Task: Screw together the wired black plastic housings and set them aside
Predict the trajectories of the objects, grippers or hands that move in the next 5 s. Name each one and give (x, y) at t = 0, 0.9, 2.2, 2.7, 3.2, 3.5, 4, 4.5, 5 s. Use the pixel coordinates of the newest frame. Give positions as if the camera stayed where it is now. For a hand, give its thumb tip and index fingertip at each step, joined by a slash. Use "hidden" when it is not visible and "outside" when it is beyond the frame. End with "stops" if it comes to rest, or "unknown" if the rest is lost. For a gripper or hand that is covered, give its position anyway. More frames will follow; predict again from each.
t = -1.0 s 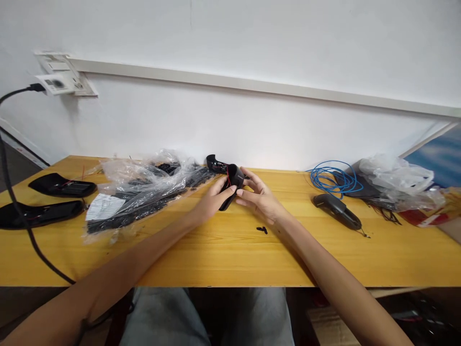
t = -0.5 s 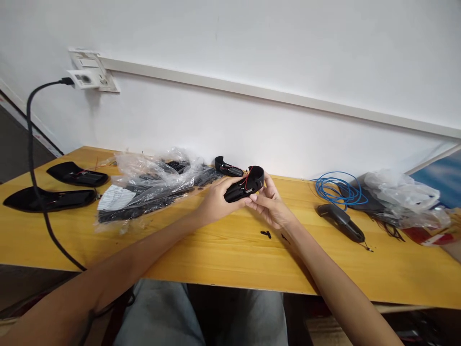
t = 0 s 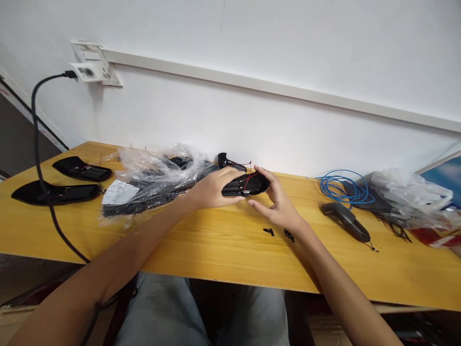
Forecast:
black wired plastic housing: (246, 185) (245, 190) (250, 186) (249, 186) (250, 184) (254, 186) (251, 187) (349, 185) (340, 215)
black wired plastic housing: hidden hidden hidden hidden hidden hidden hidden (247, 182) (241, 172)
left hand: (242, 198)/(249, 175) (240, 204)/(247, 179) (245, 194)/(247, 177) (244, 195)/(246, 180) (247, 192)/(250, 178) (245, 200)/(252, 172) (247, 199)/(250, 174) (243, 193)/(239, 172) (242, 176)/(240, 163)
right hand: (251, 202)/(258, 167) (248, 204)/(254, 172) (251, 192)/(256, 176) (250, 194)/(254, 180) (254, 193)/(257, 176) (256, 196)/(259, 172) (254, 195)/(256, 177) (339, 200)/(353, 174) (333, 222)/(341, 205)

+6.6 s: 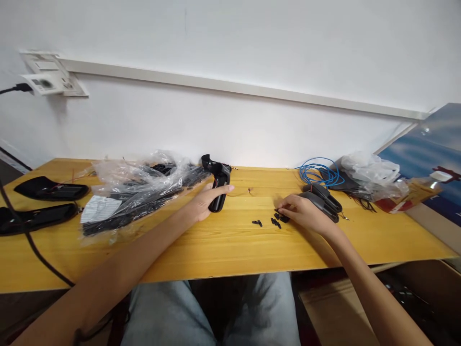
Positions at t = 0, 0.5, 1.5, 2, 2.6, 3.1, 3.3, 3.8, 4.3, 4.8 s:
black wired plastic housing: (219, 190) (221, 188) (216, 187) (218, 188) (221, 188) (224, 180) (224, 179) (229, 189) (233, 191) (233, 182)
small black plastic clip: (277, 210) (272, 193) (226, 185) (227, 186) hidden hidden hidden hidden hidden hidden
left hand: (236, 188)/(225, 188) (232, 186)/(228, 186) (224, 182)/(221, 179) (227, 185)/(222, 177) (233, 192)/(225, 177) (231, 195)/(218, 175) (225, 194)/(224, 173) (225, 200)/(231, 178) (231, 203)/(234, 184) (231, 194)/(230, 175)
right hand: (280, 209)/(280, 212) (272, 194)/(269, 193) (226, 182)/(226, 182) (226, 183)/(228, 185) (229, 186)/(227, 168) (230, 190)/(229, 168) (229, 190)/(230, 168) (233, 202)/(233, 171) (237, 206)/(240, 175) (236, 193)/(244, 166)

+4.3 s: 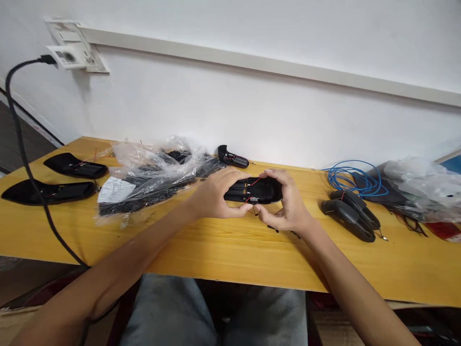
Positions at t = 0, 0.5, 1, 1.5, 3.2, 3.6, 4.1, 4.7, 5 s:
black wired plastic housing: (253, 190) (253, 179) (252, 181) (253, 180) (388, 227) (393, 234) stops
black wired plastic housing: (232, 158) (232, 158) (232, 158) (232, 158) (232, 158) (232, 158) (226, 148) (212, 163) (222, 174)
left hand: (248, 203)/(254, 181) (248, 191)/(249, 170) (246, 189)/(244, 174) (248, 189)/(247, 173) (27, 245)/(66, 223) (241, 183)/(240, 187) (222, 168)/(223, 164) (222, 157)/(230, 168) (237, 168)/(230, 173)
right hand: (255, 207)/(265, 173) (254, 191)/(267, 161) (253, 188)/(256, 175) (254, 187)/(257, 172) (381, 223)/(382, 214) (284, 177)/(288, 162) (242, 159)/(236, 154) (232, 177)/(230, 182) (276, 221)/(272, 217)

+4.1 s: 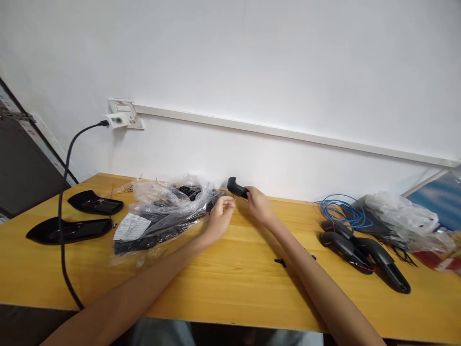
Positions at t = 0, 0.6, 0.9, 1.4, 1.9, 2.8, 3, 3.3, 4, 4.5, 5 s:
black wired plastic housing: (238, 188) (233, 203) (237, 211) (237, 211) (243, 216) (245, 218) (246, 219) (248, 222) (253, 219) (255, 224) (255, 224)
small black plastic clip: hidden hidden (281, 260) (273, 252) (260, 220) (255, 218) (254, 218) hidden hidden hidden hidden
left hand: (232, 203)/(232, 200) (235, 196)/(240, 204) (248, 205)/(240, 208) (244, 203)/(239, 211) (251, 212)/(247, 210) (251, 215)/(245, 211) (250, 215)/(246, 211) (251, 219)/(249, 211) (247, 230)/(252, 209) (247, 234)/(253, 214) (246, 235)/(254, 214)
right hand: (247, 195)/(242, 190) (244, 213)/(240, 217) (284, 254)/(279, 250) (278, 255)/(276, 253) (261, 221)/(259, 217) (255, 218)/(253, 217) (254, 218)/(253, 212) (256, 222)/(252, 202) (258, 236)/(268, 200) (258, 239)/(260, 206) (258, 238)/(262, 207)

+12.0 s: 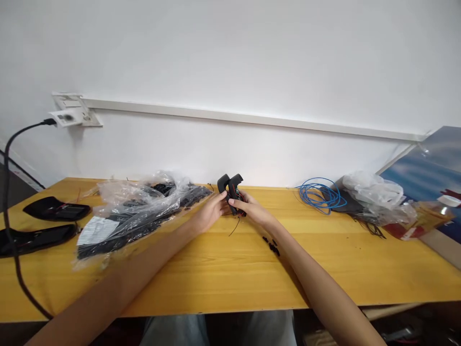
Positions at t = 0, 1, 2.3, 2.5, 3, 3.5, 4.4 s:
black wired plastic housing: (223, 185) (216, 200) stops
black wired plastic housing: (236, 193) (249, 201) (242, 195) stops
small black plastic clip: hidden (267, 238) (262, 234) (258, 233) (231, 197) (231, 204) (226, 203)
left hand: (229, 190)/(235, 193) (222, 195)/(221, 195) (221, 198)/(221, 200) (222, 200)/(221, 199) (220, 198)/(221, 199) (221, 200)/(218, 195) (223, 200)/(218, 196)
right hand: (229, 199)/(228, 191) (262, 200)/(262, 197) (264, 233)/(260, 235) (261, 234)/(258, 236) (229, 202)/(225, 198) (231, 204)/(226, 200) (224, 203)/(227, 203)

